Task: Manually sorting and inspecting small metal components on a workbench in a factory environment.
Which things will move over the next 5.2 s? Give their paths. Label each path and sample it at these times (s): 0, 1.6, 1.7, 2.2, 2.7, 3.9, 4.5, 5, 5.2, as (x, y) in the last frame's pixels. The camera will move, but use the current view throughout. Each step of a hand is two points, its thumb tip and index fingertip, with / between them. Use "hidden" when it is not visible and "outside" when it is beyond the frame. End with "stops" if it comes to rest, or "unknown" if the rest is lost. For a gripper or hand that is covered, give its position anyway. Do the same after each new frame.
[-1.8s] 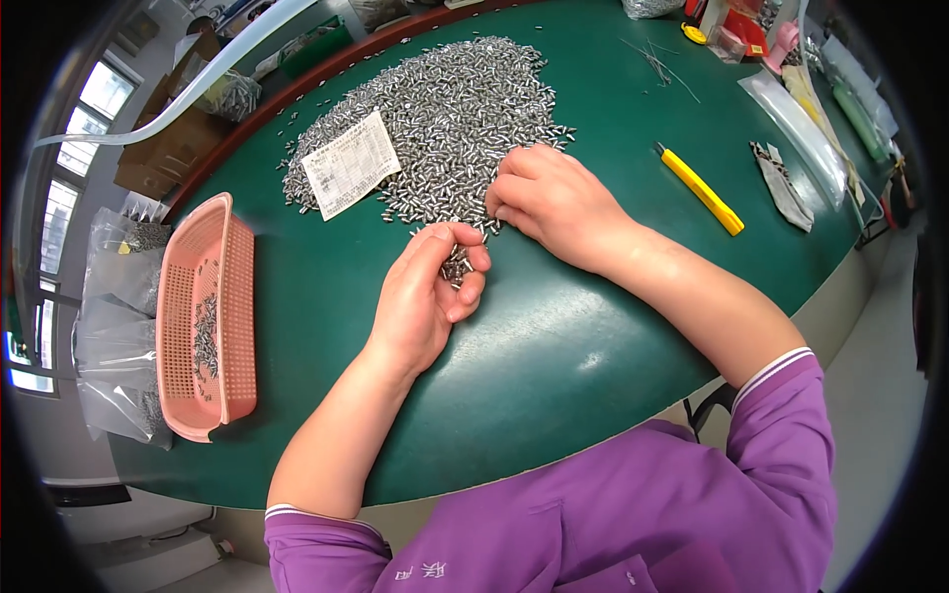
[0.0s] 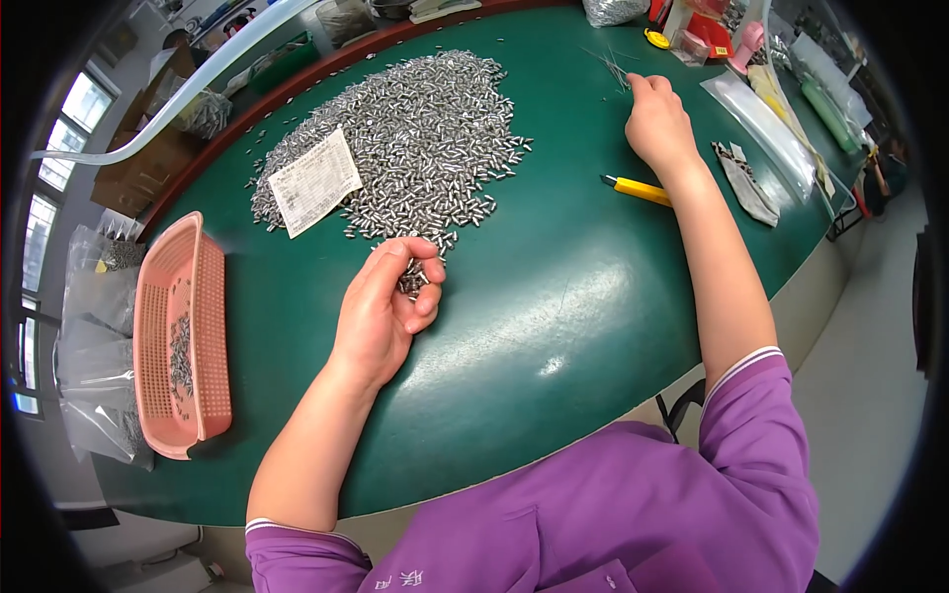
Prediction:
left hand: (398, 245)/(428, 250) (399, 246)/(429, 250) (402, 245)/(431, 249) (415, 249)/(433, 249) (438, 261)/(442, 256) (418, 253)/(435, 255) (445, 266)/(447, 261) (425, 255)/(441, 260) (412, 248)/(437, 258)
right hand: (638, 107)/(628, 83) (505, 234)/(497, 218) (500, 250)/(490, 237) (477, 257)/(476, 245) (466, 245)/(462, 235) (491, 246)/(488, 240) (465, 260)/(464, 246) (479, 221)/(471, 210) (485, 237)/(477, 228)

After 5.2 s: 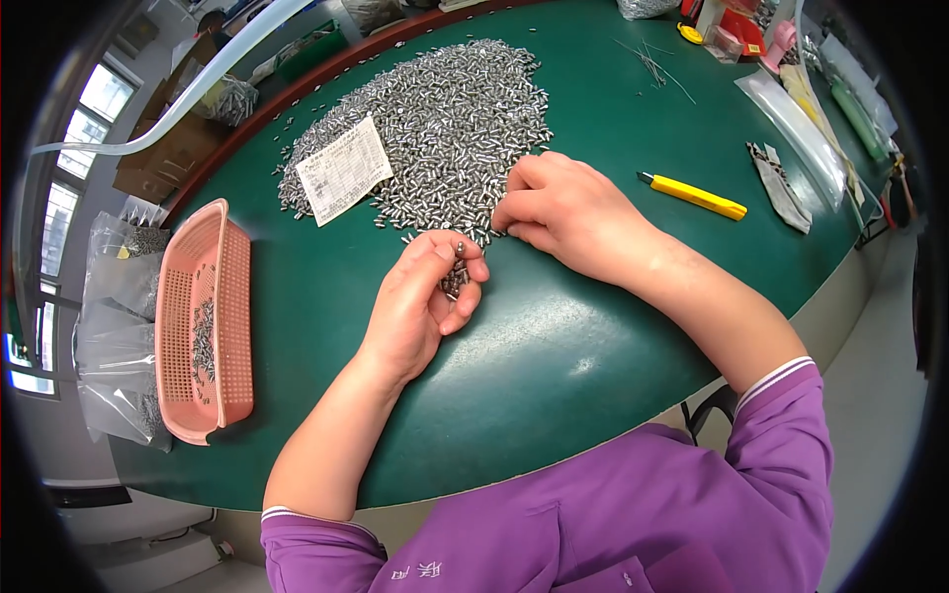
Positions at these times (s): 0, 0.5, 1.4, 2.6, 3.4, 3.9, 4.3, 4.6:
left hand: (445, 239)/(471, 250) (459, 247)/(472, 243) (458, 244)/(479, 244) (453, 243)/(476, 246) (463, 249)/(482, 254) (455, 242)/(481, 247) (466, 249)/(482, 247) (455, 244)/(481, 251)
right hand: (520, 231)/(512, 221) (500, 244)/(493, 233) (508, 233)/(504, 222) (517, 224)/(516, 215) (510, 223)/(505, 211) (506, 230)/(505, 218) (494, 240)/(485, 228) (513, 207)/(510, 197)

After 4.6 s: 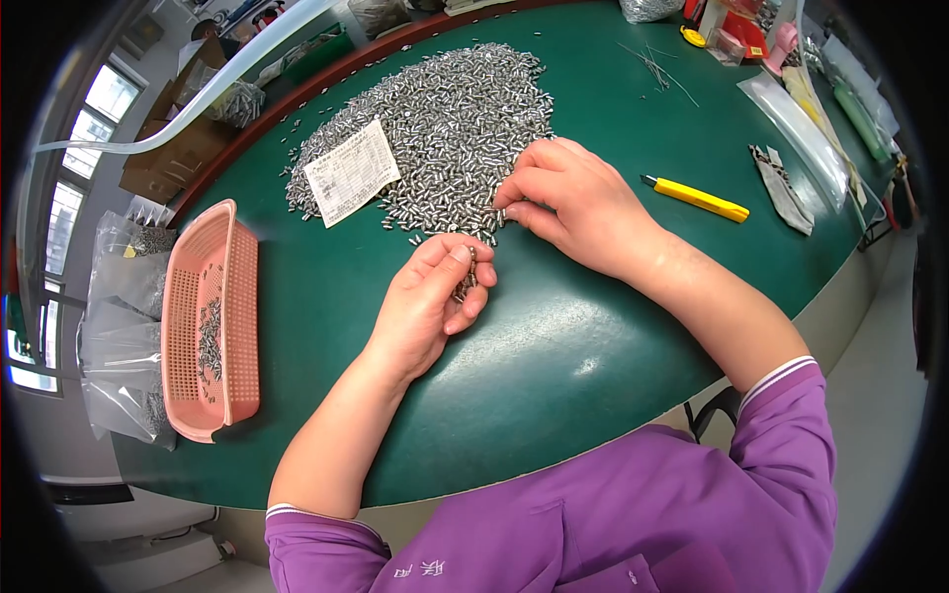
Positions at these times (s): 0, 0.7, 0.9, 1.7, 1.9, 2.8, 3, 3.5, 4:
handful of small metal pins: (466, 283) (464, 280) (451, 263) (464, 285) (462, 278) (452, 264) (449, 266) (461, 285) (461, 286)
right hand: (518, 209)/(515, 199) (526, 218)/(524, 206) (502, 241)/(496, 232) (522, 216)/(522, 207) (523, 223)/(523, 213) (499, 238)/(499, 230) (491, 248)/(489, 237) (534, 193)/(530, 183) (524, 225)/(524, 216)

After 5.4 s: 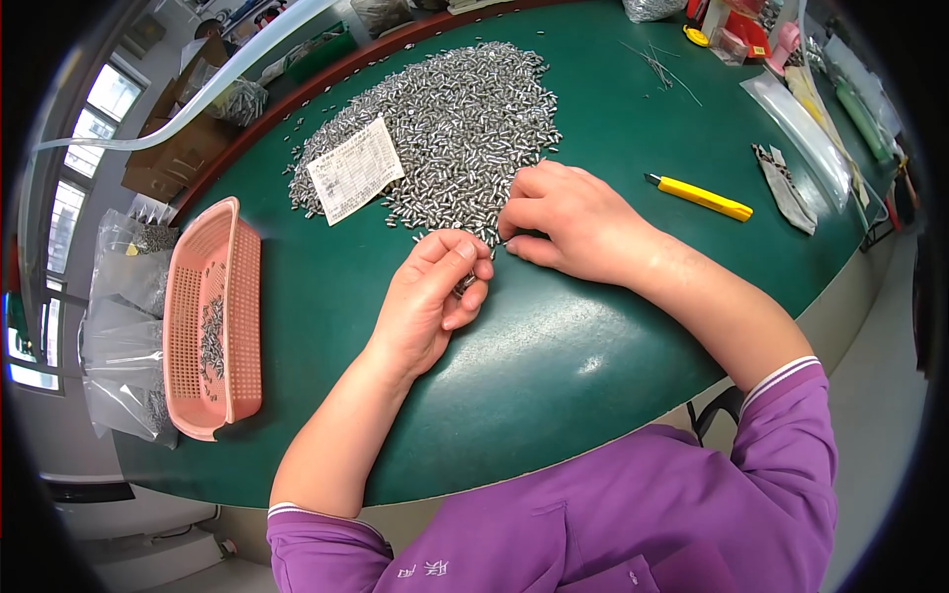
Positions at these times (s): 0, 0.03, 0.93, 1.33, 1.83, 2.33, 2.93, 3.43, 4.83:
handful of small metal pins: (464, 283) (464, 283) (466, 282) (464, 280) (467, 282) (465, 287) (466, 284) (465, 281) (214, 331)
left hand: (467, 243)/(481, 250) (469, 244)/(481, 249) (468, 245)/(488, 247) (463, 242)/(483, 250) (466, 243)/(482, 252) (473, 246)/(485, 246) (466, 242)/(481, 246) (465, 242)/(481, 248) (199, 315)/(203, 324)
right hand: (523, 241)/(519, 230) (524, 241)/(519, 229) (534, 192)/(529, 180) (538, 212)/(534, 198) (531, 200)/(532, 192) (518, 209)/(518, 202) (503, 241)/(486, 230) (533, 186)/(524, 177) (521, 191)/(516, 188)

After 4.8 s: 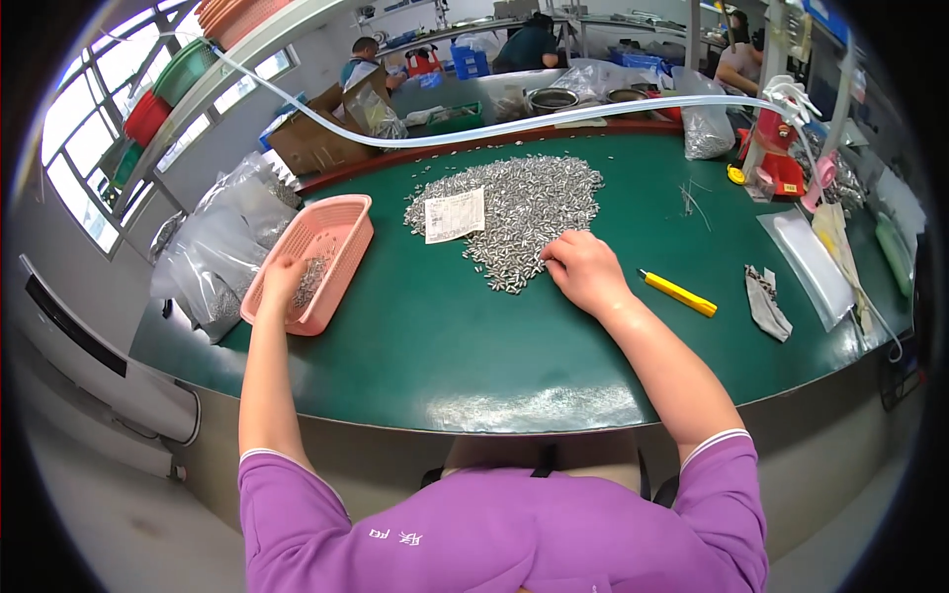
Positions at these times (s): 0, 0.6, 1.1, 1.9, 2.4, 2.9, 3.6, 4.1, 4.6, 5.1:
yellow utility knife: (678, 294) (675, 290) (639, 396) (556, 424) (548, 422) (548, 410) (702, 312) stops
small silver metal pin: hidden hidden (520, 370) (521, 394) (520, 396) (522, 395) hidden hidden hidden hidden
left hand: (303, 258)/(301, 267) (459, 321)/(454, 316) (508, 375)/(511, 366) (511, 394)/(508, 389) (511, 395)/(505, 391) (511, 395)/(507, 391) (473, 335)/(476, 324) stops
right hand: (552, 261)/(550, 258) (672, 298)/(676, 277) (639, 417)/(645, 388) (562, 455)/(558, 408) (555, 454)/(551, 409) (563, 452)/(554, 407) (700, 322)/(706, 296) (695, 325)/(704, 303) stops

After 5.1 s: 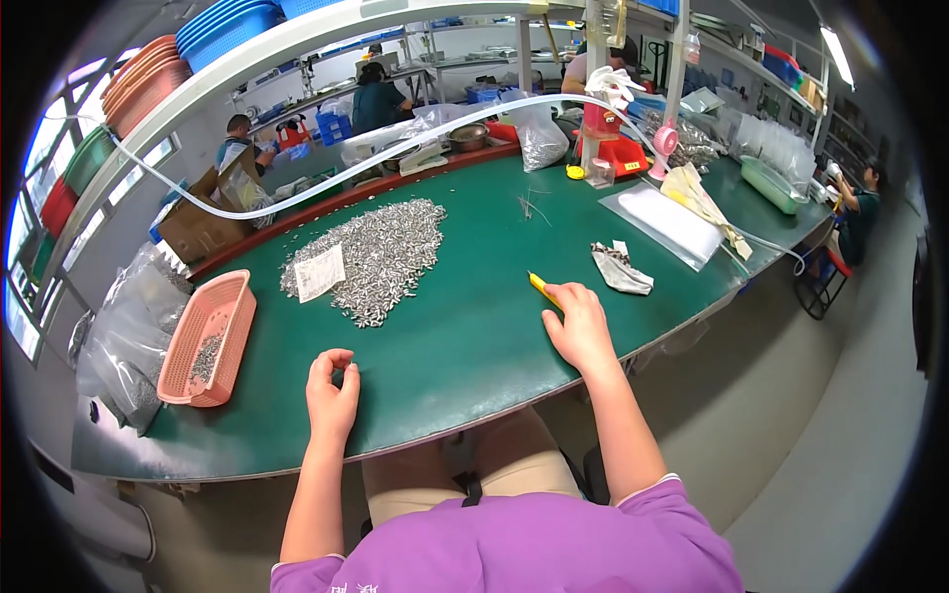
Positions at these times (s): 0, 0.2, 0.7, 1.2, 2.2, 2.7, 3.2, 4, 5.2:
yellow utility knife: (550, 294) (549, 292) (543, 288) (537, 282) (488, 262) stops
left hand: (351, 367)/(347, 359) (350, 367)/(346, 359) (354, 373)/(351, 364) (377, 347)/(374, 342) (385, 322)/(396, 319) (385, 316)/(396, 323) (375, 311)/(394, 317) (388, 319)/(398, 320) (388, 319)/(398, 323)
right hand: (550, 312)/(552, 288) (550, 311)/(553, 287) (552, 313)/(553, 289) (567, 300)/(557, 278) (401, 316)/(398, 307) (414, 297)/(408, 289) (423, 298)/(419, 289) (400, 316)/(395, 310) (397, 317)/(396, 312)

